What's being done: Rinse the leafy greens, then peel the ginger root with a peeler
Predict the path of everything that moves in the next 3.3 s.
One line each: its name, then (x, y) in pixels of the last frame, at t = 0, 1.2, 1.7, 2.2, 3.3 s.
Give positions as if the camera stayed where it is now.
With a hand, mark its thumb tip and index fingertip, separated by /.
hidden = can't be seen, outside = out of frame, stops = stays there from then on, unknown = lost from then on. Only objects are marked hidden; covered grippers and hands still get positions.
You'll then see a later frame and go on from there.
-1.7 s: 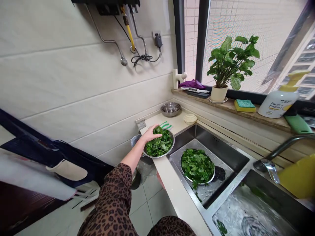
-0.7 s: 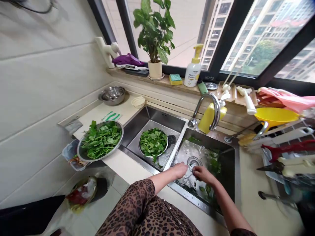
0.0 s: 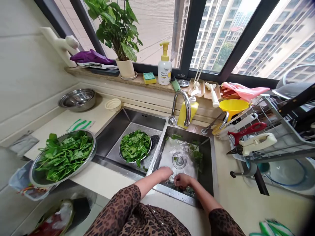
right hand: (177, 183)/(177, 183) (171, 138)/(172, 136) (166, 137)/(167, 138) (185, 161)/(185, 159) (174, 141)/(175, 142)

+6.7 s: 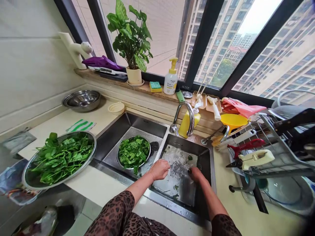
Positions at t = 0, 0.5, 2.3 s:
handful of loose green leaves: hidden (182, 182) (21, 145)
left hand: (167, 172)/(168, 172) (181, 188)/(182, 174) (57, 147)/(56, 136)
right hand: (186, 164)/(189, 168) (188, 173)/(183, 174) (181, 173)/(181, 164)

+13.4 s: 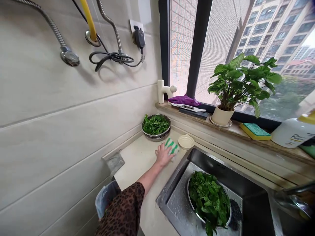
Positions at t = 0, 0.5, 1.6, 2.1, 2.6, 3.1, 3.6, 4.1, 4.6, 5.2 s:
green and white striped cloth: (171, 146) (174, 141) (194, 142) (177, 147) (173, 143) (172, 160) (138, 144) (162, 168) (139, 173) (143, 175)
left hand: (173, 154)/(172, 146) (174, 145)/(175, 141) (193, 145)/(196, 144) (175, 152)/(177, 148) (171, 148)/(174, 144) (171, 165)/(173, 162) (141, 149)/(142, 147) (156, 167)/(161, 166) (128, 182)/(130, 169) (136, 180)/(142, 174)

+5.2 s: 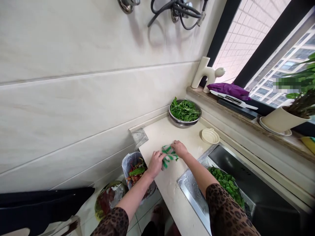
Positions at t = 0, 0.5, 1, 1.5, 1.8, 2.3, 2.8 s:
green and white striped cloth: (169, 156) (171, 165) outside outside hidden hidden hidden
left hand: (163, 158)/(168, 154) (165, 180)/(172, 168) outside unknown
right hand: (173, 148)/(171, 147) (172, 162)/(173, 154) outside/(203, 224) outside unknown

